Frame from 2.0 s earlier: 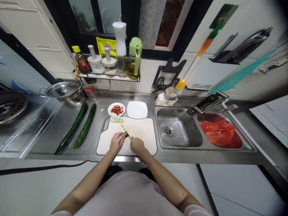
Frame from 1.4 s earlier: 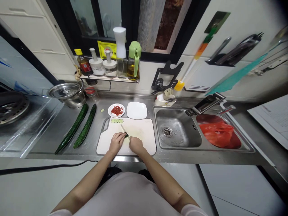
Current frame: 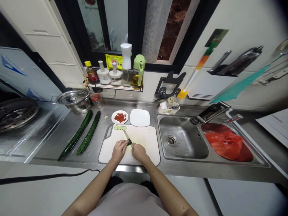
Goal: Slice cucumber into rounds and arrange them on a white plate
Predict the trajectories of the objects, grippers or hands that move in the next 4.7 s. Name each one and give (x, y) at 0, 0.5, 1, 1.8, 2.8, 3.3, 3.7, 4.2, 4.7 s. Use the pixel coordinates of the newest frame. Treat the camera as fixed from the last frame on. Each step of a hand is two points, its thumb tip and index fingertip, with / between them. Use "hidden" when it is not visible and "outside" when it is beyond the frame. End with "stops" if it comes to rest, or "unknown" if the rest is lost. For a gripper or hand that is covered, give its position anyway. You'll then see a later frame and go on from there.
kitchen knife with black handle: (130, 143) (135, 145) (140, 145) (144, 148) (152, 148) (150, 148) stops
round cucumber slice: hidden hidden (135, 140) (135, 140) (122, 131) (126, 128) stops
left hand: (126, 144)/(129, 140) (126, 144)/(129, 141) (125, 143)/(126, 139) (134, 140)/(135, 137) (125, 131)/(125, 131) (124, 129)/(125, 127) (124, 129)/(125, 127) (124, 129)/(125, 127) (124, 135)/(124, 134)
right hand: (135, 148)/(133, 147) (138, 148)/(137, 148) (143, 149)/(142, 148) (143, 152)/(143, 143) (155, 153)/(155, 147) (153, 153)/(153, 147) stops

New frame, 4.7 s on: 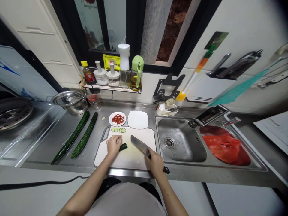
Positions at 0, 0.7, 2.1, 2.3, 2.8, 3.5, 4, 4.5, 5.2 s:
kitchen knife with black handle: (145, 150) (142, 149) (132, 150) (132, 150) (131, 150) (133, 156) (132, 154) (133, 156) (130, 150)
left hand: (121, 138)/(121, 136) (122, 147)/(124, 144) stops
right hand: (149, 155)/(148, 150) (144, 152)/(144, 148) (135, 154)/(135, 155) (135, 154)/(135, 155) (134, 155)/(134, 156) (138, 162)/(136, 162) (136, 159)/(135, 158) (138, 161)/(136, 160) (135, 156)/(133, 156)

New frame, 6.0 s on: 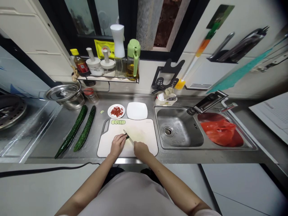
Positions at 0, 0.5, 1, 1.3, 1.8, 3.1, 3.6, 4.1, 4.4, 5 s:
kitchen knife with black handle: (132, 142) (130, 140) (130, 139) (129, 137) (128, 137) (138, 148) (142, 141) (144, 142) (145, 142) (147, 139)
round cucumber slice: hidden hidden hidden hidden hidden hidden (135, 134) (134, 134) (134, 135) (123, 124)
left hand: (125, 139)/(127, 135) (125, 139)/(127, 135) (125, 139)/(127, 135) (125, 138)/(127, 135) (125, 139)/(127, 135) (125, 138)/(127, 136) (122, 135)/(122, 132) (132, 134)/(132, 130) (133, 134)/(134, 133) (124, 123)/(124, 123)
right hand: (137, 147)/(135, 146) (135, 145)/(133, 145) (135, 145)/(133, 144) (133, 143)/(131, 142) (134, 143)/(132, 141) (143, 153)/(142, 153) (145, 146)/(144, 142) (145, 146)/(145, 137) (145, 146)/(145, 138) (150, 144)/(150, 137)

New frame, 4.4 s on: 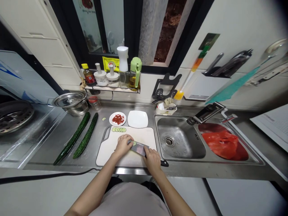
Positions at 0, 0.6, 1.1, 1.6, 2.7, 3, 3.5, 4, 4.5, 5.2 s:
kitchen knife with black handle: (144, 151) (146, 148) (146, 148) (146, 149) (138, 149) (134, 148) (131, 148) (131, 148) (132, 151) (133, 154)
round cucumber slice: (134, 143) (123, 131) (126, 130) stops
left hand: (132, 142)/(133, 141) (124, 131)/(124, 131) (124, 130)/(125, 128) (124, 129)/(125, 129) (121, 144)/(123, 144) (124, 146)/(126, 143) (125, 147)/(127, 144) (125, 148)/(127, 145) stops
right hand: (145, 155)/(144, 147) (150, 153)/(149, 146) (150, 154)/(149, 147) (150, 154)/(148, 147) (142, 152)/(141, 152) (136, 152)/(136, 153) (134, 152)/(134, 153) (134, 153)/(134, 153) (136, 157)/(135, 157) (138, 161)/(136, 160)

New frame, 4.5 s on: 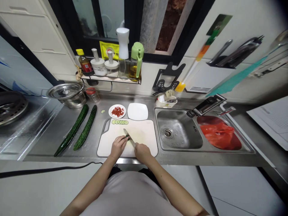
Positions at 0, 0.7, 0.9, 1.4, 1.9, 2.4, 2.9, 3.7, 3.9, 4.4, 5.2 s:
kitchen knife with black handle: (133, 142) (134, 145) (133, 143) (131, 141) (129, 138) (128, 137) (131, 142) (129, 138) (128, 137) (128, 136) (136, 140)
right hand: (137, 148)/(136, 148) (139, 151)/(137, 151) (137, 150)/(136, 150) (134, 146)/(133, 145) (132, 144)/(131, 143) (132, 143)/(131, 142) (135, 148)/(134, 148) (133, 144)/(132, 143) (132, 142)/(131, 142) (131, 141)/(130, 140) (139, 144)/(139, 145)

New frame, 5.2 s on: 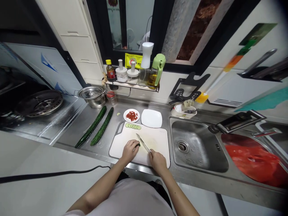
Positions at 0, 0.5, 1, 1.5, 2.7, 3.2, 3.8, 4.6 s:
kitchen knife with black handle: (147, 148) (151, 149) (153, 150) (154, 151) (161, 152) (160, 152) (159, 152) (148, 149)
round cucumber slice: hidden (148, 143) (148, 142) (149, 141) (141, 128) stops
left hand: (138, 146)/(140, 143) (134, 142)/(135, 138) (146, 140)/(147, 136) (148, 139)/(147, 140) (140, 127)/(139, 127) (140, 127)/(139, 128) (131, 131)/(132, 130) (137, 145)/(139, 143)
right hand: (150, 153)/(150, 153) (151, 153)/(152, 147) (152, 154)/(153, 144) (154, 155)/(154, 146) (163, 158)/(164, 151) (163, 158)/(163, 151) (162, 158)/(162, 151) (150, 152)/(150, 155)

